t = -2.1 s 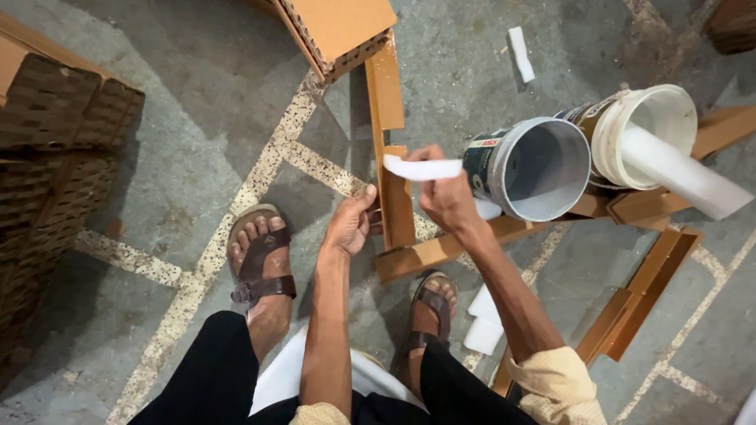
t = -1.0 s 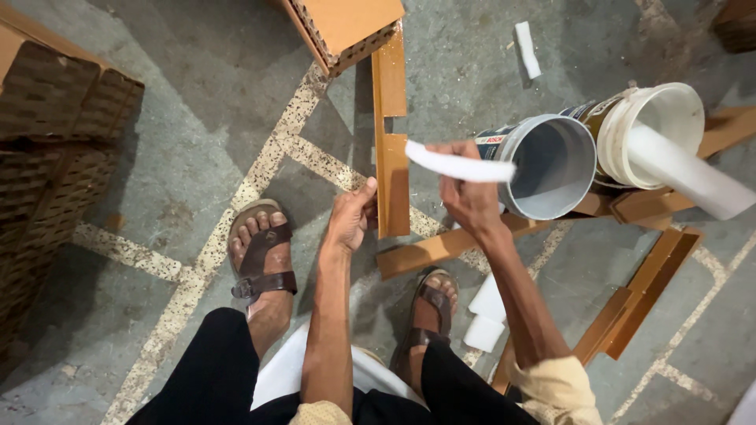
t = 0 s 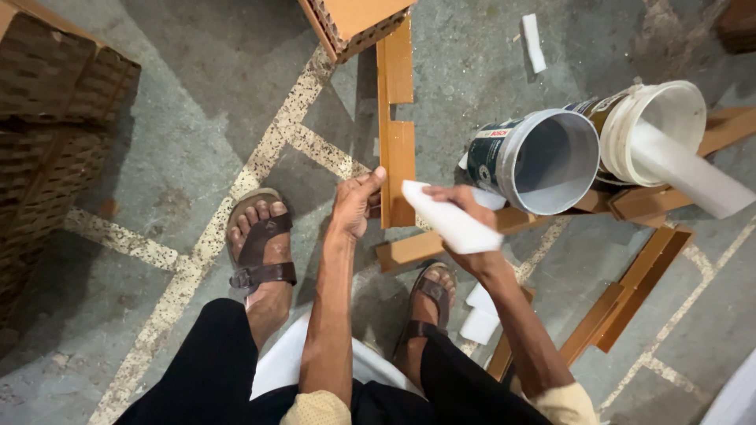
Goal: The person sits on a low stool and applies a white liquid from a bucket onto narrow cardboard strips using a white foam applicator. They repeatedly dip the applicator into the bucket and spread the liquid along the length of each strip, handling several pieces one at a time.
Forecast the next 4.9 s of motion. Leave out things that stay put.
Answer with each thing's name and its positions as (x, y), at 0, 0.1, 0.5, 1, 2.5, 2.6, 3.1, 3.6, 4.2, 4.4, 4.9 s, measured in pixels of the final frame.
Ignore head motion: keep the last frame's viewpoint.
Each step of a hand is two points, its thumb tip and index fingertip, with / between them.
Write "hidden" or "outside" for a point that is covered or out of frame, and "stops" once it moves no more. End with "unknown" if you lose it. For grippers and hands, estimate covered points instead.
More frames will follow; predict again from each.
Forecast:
white foam applicator strip: (452, 220) (422, 224) (455, 237) (453, 191) (581, 157) (553, 145) (521, 156) (571, 145) (599, 198) (699, 184) (594, 163)
notched brown cardboard angle strip: (397, 118) (400, 116) (398, 119) (412, 117) (696, 13) (696, 13) (696, 13) (696, 13) (696, 13) hidden hidden
notched brown cardboard angle strip: (455, 240) (455, 240) (455, 240) (455, 240) (490, 238) (469, 232) (434, 189) (459, 181) (577, 177) (594, 187) (616, 200)
left hand: (380, 170)/(391, 178) (386, 171)/(392, 181) (381, 170)/(388, 174) (383, 177)/(383, 155) (433, 244)/(424, 229) (410, 237)/(403, 232) (384, 220)/(390, 203) (401, 205)/(411, 202) (452, 236)/(456, 181) (467, 238)/(472, 192) (485, 257)/(489, 195)
right hand: (438, 220)/(440, 201) (421, 226)/(419, 203) (434, 235)/(439, 215) (444, 201)/(440, 185) (570, 159)/(576, 157) (550, 155)/(557, 143) (521, 180)/(513, 179) (543, 164)/(541, 171) (594, 205)/(582, 209) (667, 201)/(645, 206) (612, 143)/(623, 129)

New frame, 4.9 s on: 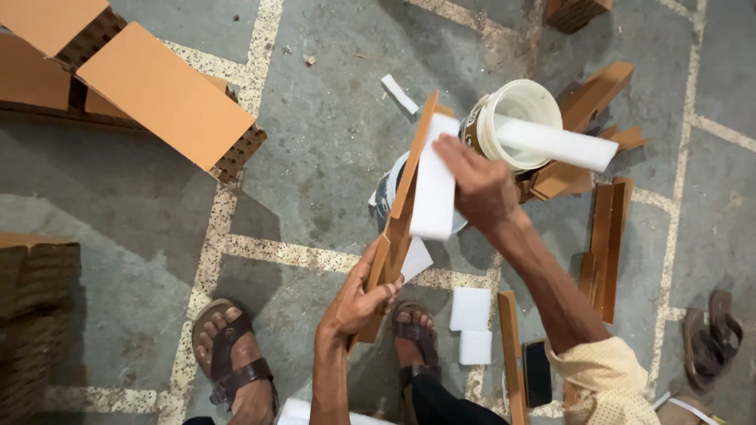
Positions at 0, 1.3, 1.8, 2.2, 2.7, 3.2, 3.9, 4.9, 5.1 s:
white foam applicator strip: (435, 177) (416, 213) (473, 99) (505, 85) (514, 74) (494, 68) (422, 136) (480, 159) (435, 172)
notched brown cardboard angle strip: (399, 218) (370, 214) (377, 211) (380, 217) (384, 211) (383, 213) (330, 220) stops
left hand: (393, 289)/(384, 232) (365, 289)/(360, 230) (366, 291)/(364, 228) (367, 291)/(365, 229) (370, 290)/(372, 229) (368, 292)/(371, 227) (341, 281)/(336, 224) (320, 241)/(346, 230) (317, 247)/(344, 234)
right hand: (437, 157)/(441, 143) (404, 224)/(391, 219) (449, 111)/(447, 108) (468, 105)/(465, 102) (469, 108)/(477, 97) (443, 105)/(444, 104) (397, 162)/(393, 167) (454, 176)/(456, 164) (430, 177)/(426, 172)

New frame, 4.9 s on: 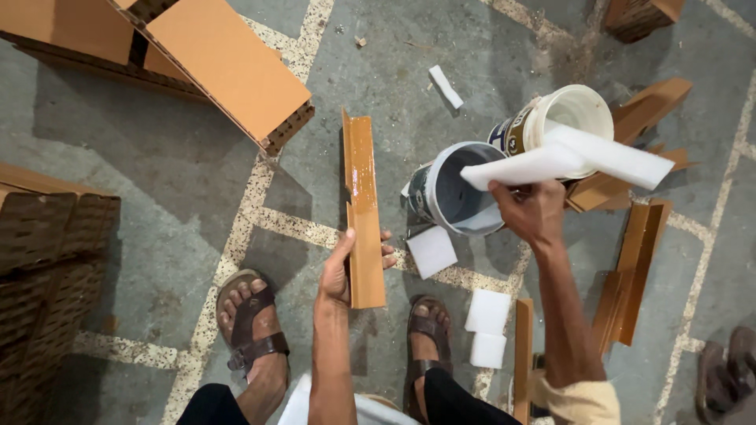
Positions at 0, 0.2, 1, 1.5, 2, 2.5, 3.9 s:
white foam applicator strip: (523, 166) (470, 175) (469, 159) (508, 182) (440, 207) (382, 230) (390, 259)
notched brown cardboard angle strip: (363, 210) (366, 211) (369, 209) (375, 210) (378, 211) (368, 212) (359, 203)
left hand: (350, 229)/(375, 222) (345, 235)/(372, 226) (357, 249)/(372, 245) (373, 257)/(381, 246) (375, 257)/(384, 250) (370, 267)/(379, 258) (357, 260)/(364, 250)
right hand: (494, 181)/(498, 170) (464, 179)/(461, 174) (461, 185)/(465, 186) (506, 197)/(508, 203) (424, 239)/(423, 231) (381, 231)/(374, 207) (399, 279)/(388, 280)

